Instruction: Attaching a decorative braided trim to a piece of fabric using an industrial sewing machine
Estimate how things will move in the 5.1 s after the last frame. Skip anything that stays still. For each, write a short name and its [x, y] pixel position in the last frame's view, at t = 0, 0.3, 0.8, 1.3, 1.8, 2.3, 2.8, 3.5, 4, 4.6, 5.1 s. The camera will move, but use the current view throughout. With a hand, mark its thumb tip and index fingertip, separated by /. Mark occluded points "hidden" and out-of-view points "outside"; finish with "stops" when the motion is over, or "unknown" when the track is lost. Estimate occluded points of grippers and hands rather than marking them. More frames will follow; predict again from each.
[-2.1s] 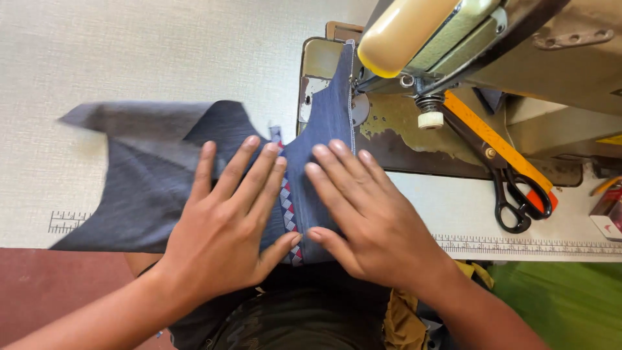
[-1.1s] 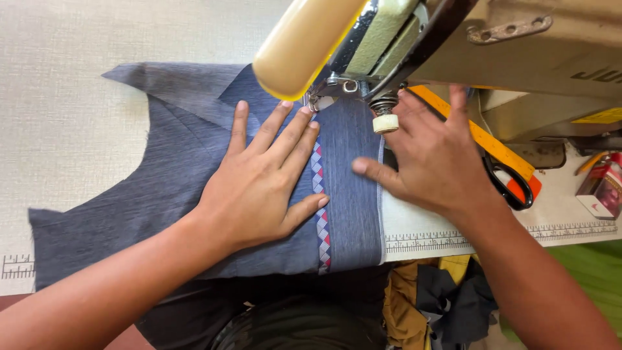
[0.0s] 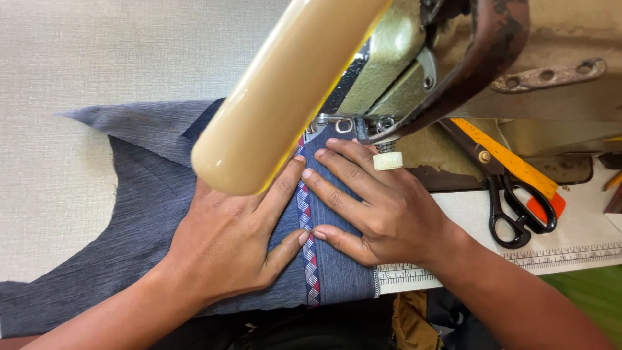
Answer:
blue-gray fabric panel with diamond-patterned trim: [199, 209] [200, 210] [197, 209] [198, 203] [202, 200] [204, 198] [202, 204] [216, 201] [217, 202] [221, 200] [226, 201]
left hand: [309, 234]/[298, 160] [309, 234]/[298, 159] [308, 233]/[301, 168] [309, 228]/[307, 168] [312, 219]/[301, 147] [312, 215]/[302, 151] [309, 219]/[307, 152] [310, 216]/[310, 155] [310, 216]/[310, 155] [313, 216]/[312, 152] [331, 298]/[318, 271]
right hand: [314, 228]/[309, 174] [313, 226]/[309, 171] [308, 234]/[308, 171] [310, 225]/[307, 165] [314, 215]/[310, 154] [313, 214]/[308, 154] [311, 215]/[308, 154] [554, 214]/[603, 162] [545, 215]/[584, 166] [547, 202]/[598, 168] [333, 261]/[326, 220]

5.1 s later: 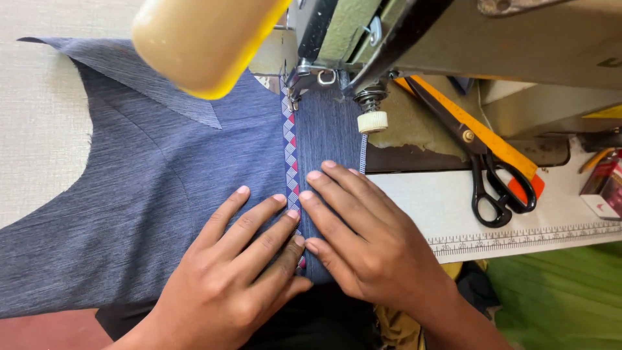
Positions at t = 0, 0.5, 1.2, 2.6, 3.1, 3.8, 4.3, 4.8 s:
blue-gray fabric panel with diamond-patterned trim: [199, 175] [206, 175] [209, 174] [212, 174] [205, 179] [203, 180] [203, 178] [197, 182]
left hand: [311, 277]/[298, 250] [302, 266]/[297, 251] [257, 231]/[248, 168] [286, 180]/[288, 145] [275, 196]/[288, 144] [272, 195]/[287, 142] [271, 188]/[285, 134] [269, 172]/[285, 123]
right hand: [313, 238]/[306, 197] [308, 241]/[302, 197] [305, 254]/[296, 205] [295, 266]/[294, 208] [297, 264]/[292, 209] [296, 261]/[292, 206] [296, 254]/[292, 199] [297, 242]/[293, 187]

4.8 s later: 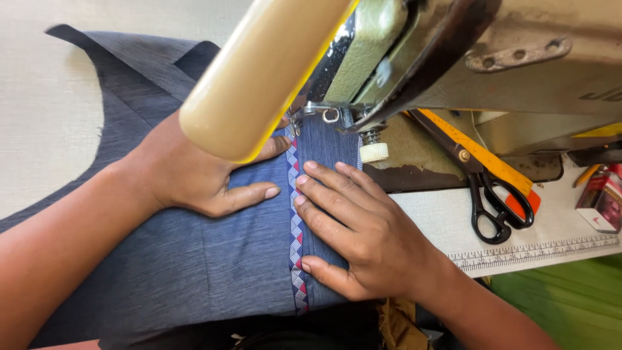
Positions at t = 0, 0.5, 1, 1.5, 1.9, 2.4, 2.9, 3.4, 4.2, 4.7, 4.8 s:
blue-gray fabric panel with diamond-patterned trim: [204, 204] [207, 204] [206, 195] [208, 183] [198, 191] [204, 197] [243, 193] [218, 200] [207, 208] [210, 212] [212, 211]
left hand: [273, 192]/[287, 145] [293, 167]/[281, 121] [292, 161]/[298, 97] [241, 231]/[196, 130] [267, 300]/[282, 267] [279, 306]/[294, 277] [292, 308]/[306, 289] [295, 307]/[304, 285] [289, 308]/[298, 289] [282, 316]/[298, 296] [282, 295]/[299, 268]
right hand: [301, 260]/[296, 207] [302, 259]/[297, 206] [299, 248]/[294, 193] [298, 264]/[293, 186] outside/[298, 275] [300, 314]/[300, 311] [326, 320]/[318, 278] [311, 287]/[305, 273] [317, 301]/[303, 279] [312, 298]/[304, 282] [312, 297]/[303, 283]

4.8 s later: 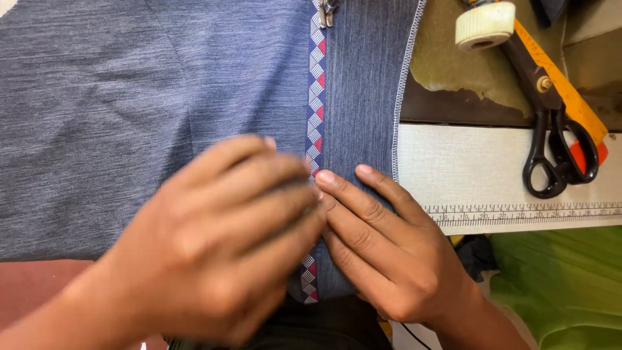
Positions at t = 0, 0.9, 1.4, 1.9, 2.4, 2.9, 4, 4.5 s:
blue-gray fabric panel with diamond-patterned trim: [204, 122] [200, 156] [205, 128] [207, 128] [213, 125] [200, 117] [193, 114] [195, 114]
left hand: [298, 242]/[320, 208] [325, 105]/[296, 45] [323, 105]/[298, 25] [324, 96]/outside [319, 83]/outside [261, 5]/outside [309, 77]/[314, 1] [267, 48]/outside
right hand: [332, 244]/[319, 225] [334, 246]/[323, 231] [351, 265]/[329, 232] [358, 263]/[331, 230] [341, 228]/[332, 223] [336, 210]/[332, 208] [348, 187]/[336, 183] [351, 185]/[344, 181]

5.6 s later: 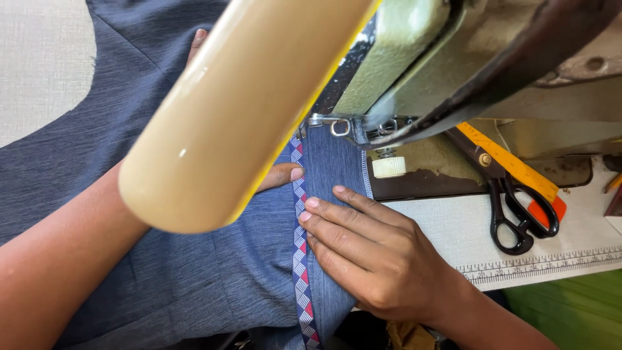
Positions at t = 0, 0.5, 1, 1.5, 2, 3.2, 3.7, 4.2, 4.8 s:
blue-gray fabric panel with diamond-patterned trim: [199, 204] [218, 194] [216, 222] [190, 206] [177, 249] [221, 265] [232, 261] stops
left hand: [276, 152]/[266, 88] [296, 146]/[290, 73] [267, 282]/[240, 183] outside/[263, 265] outside/[280, 337] outside outside/[302, 339] outside/[305, 340] outside/[293, 334]
right hand: [317, 246]/[313, 243] [325, 230]/[311, 224] outside/[328, 334] [328, 337]/[339, 286] outside [308, 344]/[303, 308] [309, 333]/[308, 307] [307, 334]/[305, 306] [313, 323]/[302, 308]

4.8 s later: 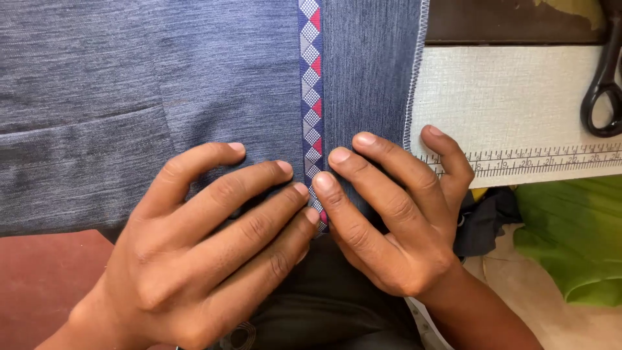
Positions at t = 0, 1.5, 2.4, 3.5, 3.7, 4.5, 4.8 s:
blue-gray fabric panel with diamond-patterned trim: [209, 107] [135, 73] [102, 30] outside outside outside outside
left hand: [296, 235]/[310, 212] [310, 21]/outside [312, 30]/outside outside outside outside outside
right hand: [336, 202]/[321, 183] [334, 239]/[312, 207] [316, 213]/[310, 206] [332, 158]/[314, 148] [335, 147]/[314, 128] [333, 129]/[314, 116] [336, 118]/[317, 106]

